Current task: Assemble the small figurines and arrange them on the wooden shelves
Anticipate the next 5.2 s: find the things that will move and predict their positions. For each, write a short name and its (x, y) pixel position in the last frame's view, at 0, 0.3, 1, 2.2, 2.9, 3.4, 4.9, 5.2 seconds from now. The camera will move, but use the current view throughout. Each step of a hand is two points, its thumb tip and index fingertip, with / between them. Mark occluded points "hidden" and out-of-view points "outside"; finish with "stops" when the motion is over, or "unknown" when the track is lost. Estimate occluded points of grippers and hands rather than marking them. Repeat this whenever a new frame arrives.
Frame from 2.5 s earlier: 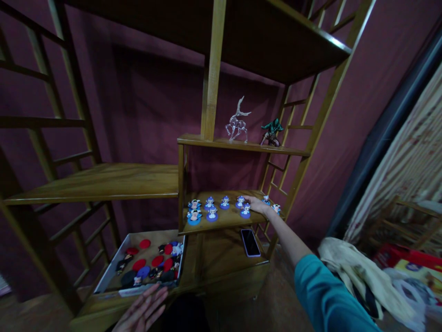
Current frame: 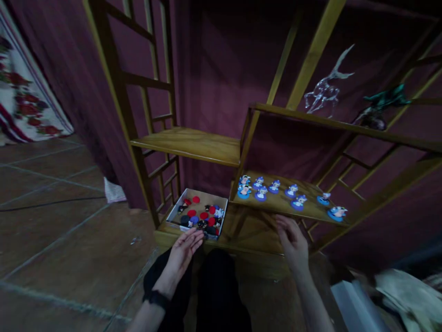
round purple base: (194, 219) (194, 219) (194, 219) (194, 219) (190, 222) (176, 221) (180, 220) (185, 220)
small white and purple figurine: hidden hidden (216, 210) (216, 210) (216, 210) (216, 210) (213, 208) (206, 207)
left hand: (194, 236)/(195, 229) (178, 227)/(176, 224) (172, 219)/(172, 217) (178, 219)/(178, 217) (188, 220)/(189, 219) (175, 223)/(172, 219) (177, 221)/(176, 217) (183, 221)/(182, 217)
right hand: (281, 227)/(278, 217) (231, 238)/(225, 235) (210, 224)/(206, 217) (201, 224)/(203, 219) (197, 224)/(190, 223) (196, 220)/(193, 221) (209, 214)/(212, 210) (204, 208)/(206, 207)

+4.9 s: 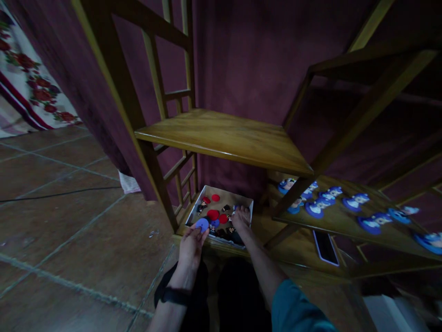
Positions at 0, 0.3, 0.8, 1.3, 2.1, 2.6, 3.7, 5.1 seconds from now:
round purple base: (202, 225) (208, 226) (218, 237) (217, 239) (215, 236) (215, 237) (220, 243) (220, 245)
small white and purple figurine: (237, 210) (232, 212) (229, 234) (229, 237) (227, 235) (227, 233) (224, 238) (222, 241)
left hand: (200, 230)/(199, 224) (206, 230)/(205, 225) (217, 240)/(219, 232) (216, 242)/(217, 239) (219, 236)/(221, 236) (220, 238)/(220, 238) (220, 239)/(218, 239) (221, 246)/(214, 242)
right hand: (233, 216)/(236, 211) (231, 213)/(232, 211) (228, 238)/(229, 227) (229, 240)/(227, 229) (228, 238)/(228, 227) (229, 236)/(229, 226) (227, 242)/(218, 233) (225, 249)/(225, 240)

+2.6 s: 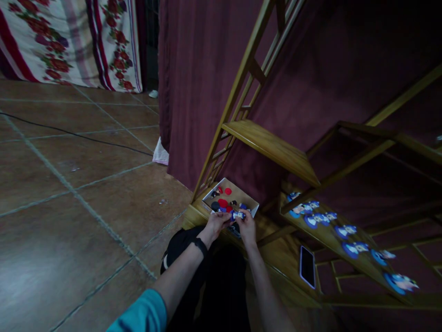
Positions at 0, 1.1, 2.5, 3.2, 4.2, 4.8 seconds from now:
round purple base: (229, 213) (231, 218) (231, 220) (236, 226) stops
left hand: (233, 215)/(232, 216) (231, 217)/(230, 216) (230, 222)/(226, 217) (234, 228)/(230, 219) (232, 224)/(231, 217) (233, 229)/(233, 222)
right hand: (238, 218)/(239, 211) (236, 220)/(232, 211) (235, 222)/(235, 218) (235, 229)/(237, 221) (238, 227)/(236, 222) (235, 226)/(235, 226)

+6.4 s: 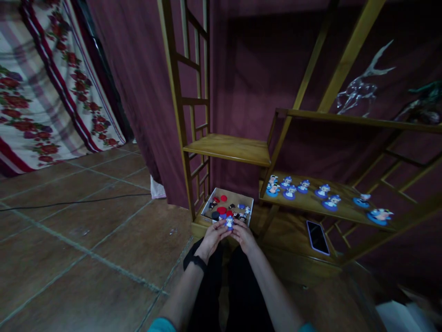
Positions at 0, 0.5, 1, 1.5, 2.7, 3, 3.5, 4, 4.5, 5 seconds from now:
round purple base: (229, 226) (229, 226) (230, 227) (229, 225) (231, 224) (229, 222) (231, 224) (232, 224) (234, 223) (252, 219)
small white and purple figurine: (229, 220) (229, 222) (230, 222) (229, 222) (231, 219) (230, 218) (232, 219) (235, 219) (237, 219) (255, 213)
right hand: (233, 226)/(233, 221) (229, 226)/(230, 222) (231, 228)/(231, 223) (231, 226)/(232, 219) (233, 224)/(232, 219) (232, 223)/(231, 219) (234, 221)/(234, 215) (232, 222)/(232, 218) (234, 221)/(235, 217) (254, 220)/(252, 219)

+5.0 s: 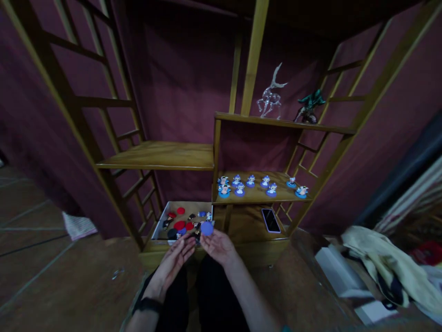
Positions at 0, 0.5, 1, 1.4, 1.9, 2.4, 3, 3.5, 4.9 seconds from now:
round purple base: (207, 229) (220, 223) (256, 187) (253, 191) stops
small white and purple figurine: (209, 222) (226, 216) (262, 181) (255, 186) stops
left hand: (185, 243)/(189, 235) (185, 244)/(187, 234) (185, 244)/(187, 235) (185, 243)/(187, 235) (184, 242)/(188, 236) (185, 242)/(189, 236) (186, 242)/(189, 235) (187, 241)/(190, 235) (172, 240)/(169, 235)
right hand: (209, 230)/(206, 229) (227, 221)/(226, 217) (260, 186)/(260, 179) (257, 192)/(254, 182) (253, 191)/(252, 183) (253, 191)/(252, 183) (254, 190)/(254, 181) (252, 194)/(255, 182) (204, 225)/(198, 221)

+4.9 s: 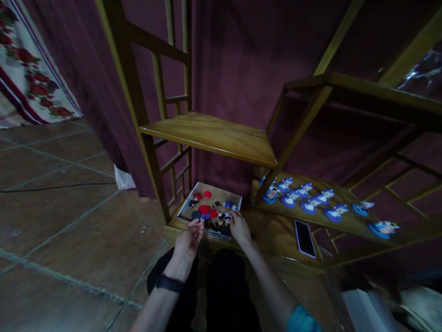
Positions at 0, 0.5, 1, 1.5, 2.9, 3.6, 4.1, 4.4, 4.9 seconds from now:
small white and purple figurine: (229, 205) (225, 204) (217, 211) (213, 236) (188, 216) (188, 216) (191, 214) (201, 217) (205, 220)
round purple base: (205, 217) (205, 217) (205, 217) (205, 217) (205, 217) (205, 217) (209, 227) (207, 227) (209, 220)
left hand: (199, 226)/(198, 219) (189, 222)/(188, 216) (196, 221)/(196, 216) (213, 232)/(215, 225) (186, 220)/(185, 217) (189, 220)/(187, 218) (194, 219)/(191, 217) (201, 221)/(201, 219) (204, 225)/(203, 219)
right hand: (233, 220)/(227, 213) (225, 205)/(222, 205) (219, 210)/(216, 207) (211, 227)/(210, 230) (229, 221)/(220, 222) (206, 219)/(207, 213) (212, 226)/(215, 226) (210, 228)/(212, 223) (203, 226)/(205, 217)

